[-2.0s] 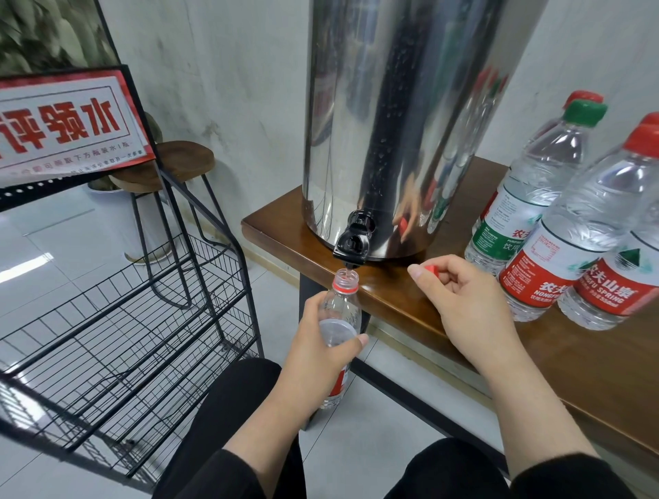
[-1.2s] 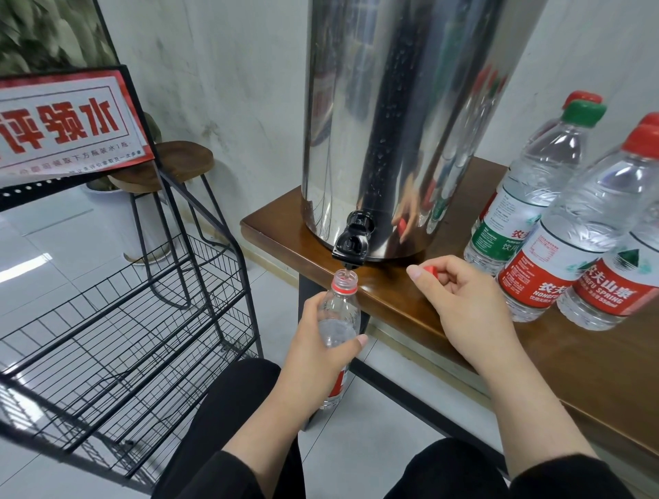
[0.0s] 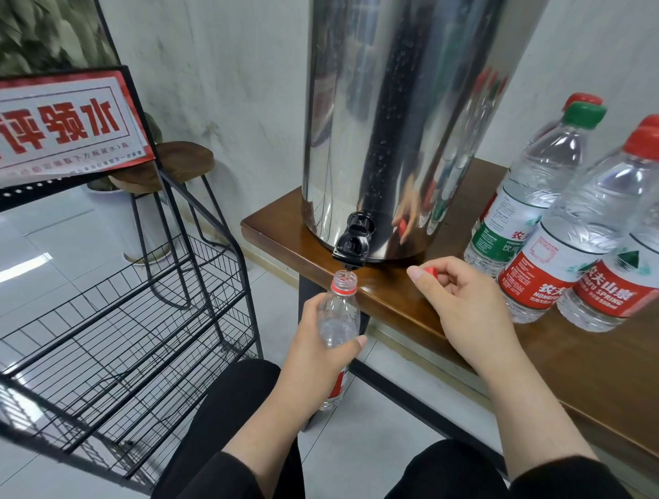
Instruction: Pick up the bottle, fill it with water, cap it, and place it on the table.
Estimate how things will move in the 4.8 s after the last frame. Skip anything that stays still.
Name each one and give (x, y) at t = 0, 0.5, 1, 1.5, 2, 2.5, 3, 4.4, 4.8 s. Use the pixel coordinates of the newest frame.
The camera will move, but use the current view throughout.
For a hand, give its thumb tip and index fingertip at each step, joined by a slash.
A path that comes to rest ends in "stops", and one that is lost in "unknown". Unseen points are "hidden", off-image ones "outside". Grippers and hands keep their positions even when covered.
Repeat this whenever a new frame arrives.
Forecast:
red bottle cap: (428, 271) (428, 271) (428, 271) (429, 270) (428, 271) (429, 271) hidden (461, 275) (440, 247)
right hand: (415, 268)/(417, 274) (414, 268)/(417, 275) (415, 268)/(417, 272) (415, 269)/(417, 274) (415, 269)/(416, 274) (415, 268)/(417, 274) (422, 265)/(419, 282) (438, 258)/(431, 275) (402, 235)/(389, 232)

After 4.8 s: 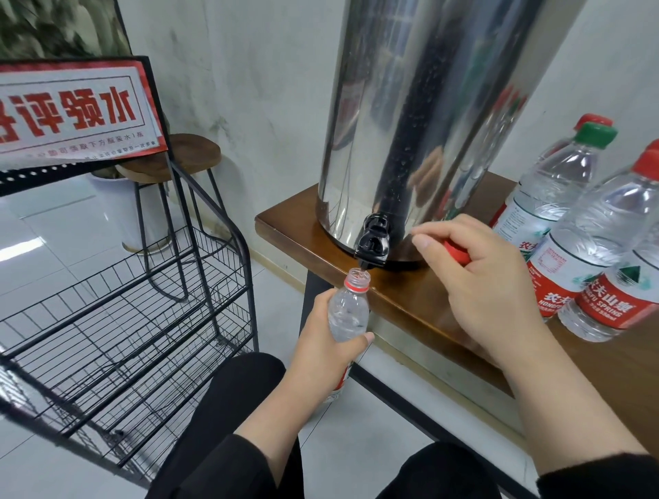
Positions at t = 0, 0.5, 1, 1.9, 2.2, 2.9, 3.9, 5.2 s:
clear bottle with red label: (345, 333) (344, 333) (344, 333) (345, 333) (344, 331) (350, 336) (400, 356) (411, 357)
red bottle cap: (456, 252) (405, 263) (405, 260) (401, 257) (400, 255) hidden (475, 306) (455, 292)
black dispenser tap lever: (373, 246) (373, 248) (373, 247) (372, 247) (372, 243) (388, 209) stops
left hand: (374, 334)/(348, 290) (373, 334)/(347, 291) (374, 333)/(346, 291) (373, 334)/(346, 291) (373, 334)/(345, 291) (378, 341)/(352, 296) (433, 376)/(412, 307) (442, 377)/(427, 305)
right hand: (420, 238)/(408, 234) (363, 266)/(359, 225) (364, 269)/(353, 227) (365, 262)/(355, 230) (365, 253)/(357, 230) (449, 238)/(428, 223) (442, 336)/(447, 304) (425, 303)/(456, 302)

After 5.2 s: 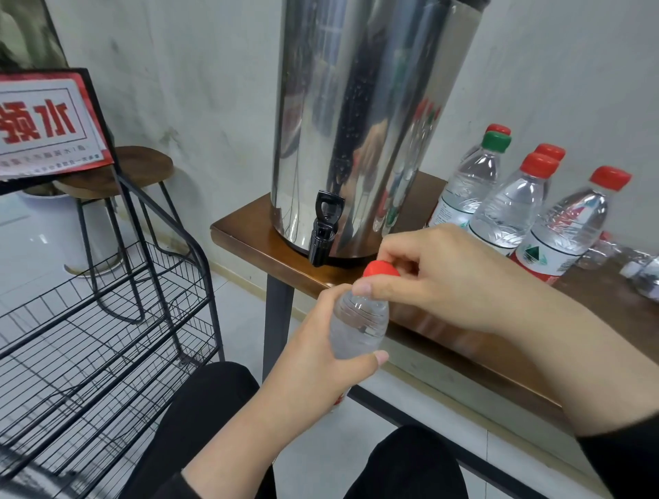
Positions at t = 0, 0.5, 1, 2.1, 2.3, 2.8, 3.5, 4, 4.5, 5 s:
clear bottle with red label: (355, 335) (348, 345) (350, 350) (469, 258) (560, 270) (552, 275) (558, 259) stops
red bottle cap: (380, 272) (368, 275) (370, 271) (513, 140) (636, 158) (612, 196) (623, 197) stops
clear bottle with blue label: (649, 278) (649, 278) (649, 278) (649, 278) (649, 278) (649, 278) (649, 278) (649, 278) outside outside
white bottle cap: (629, 270) (629, 270) (629, 270) (629, 270) (629, 270) (629, 270) (629, 270) (629, 270) (623, 268) outside
left hand: (385, 351)/(368, 290) (378, 355)/(364, 294) (390, 355)/(363, 294) (529, 256)/(487, 190) (653, 273)/(568, 200) (505, 294)/(513, 264) (628, 364)/(648, 362) (628, 332)/(622, 315) (628, 331)/(620, 312) outside
right hand: (358, 284)/(389, 283) (366, 288)/(354, 273) (356, 282)/(365, 277) (489, 327)/(491, 254) (508, 339)/(540, 273) (518, 314)/(547, 281) outside outside outside outside

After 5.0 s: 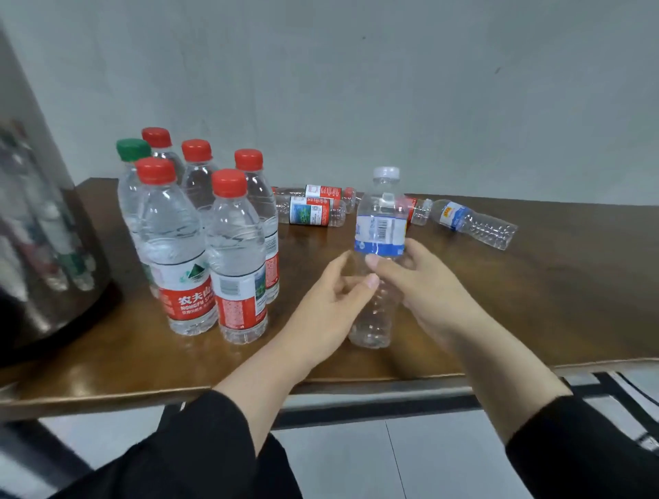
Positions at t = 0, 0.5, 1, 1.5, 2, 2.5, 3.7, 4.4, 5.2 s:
clear bottle with blue label: (378, 259) (193, 381) outside outside outside outside outside outside outside
white bottle cap: (386, 174) (225, 232) outside outside outside hidden hidden hidden (106, 332)
left hand: (375, 273)/(358, 243) (240, 397)/(213, 308) outside outside outside outside outside (5, 485)/outside (4, 485)/outside
right hand: (365, 257)/(369, 244) (242, 278)/(221, 294) outside outside outside outside outside (61, 330)/(60, 353) (61, 337)/(63, 352)

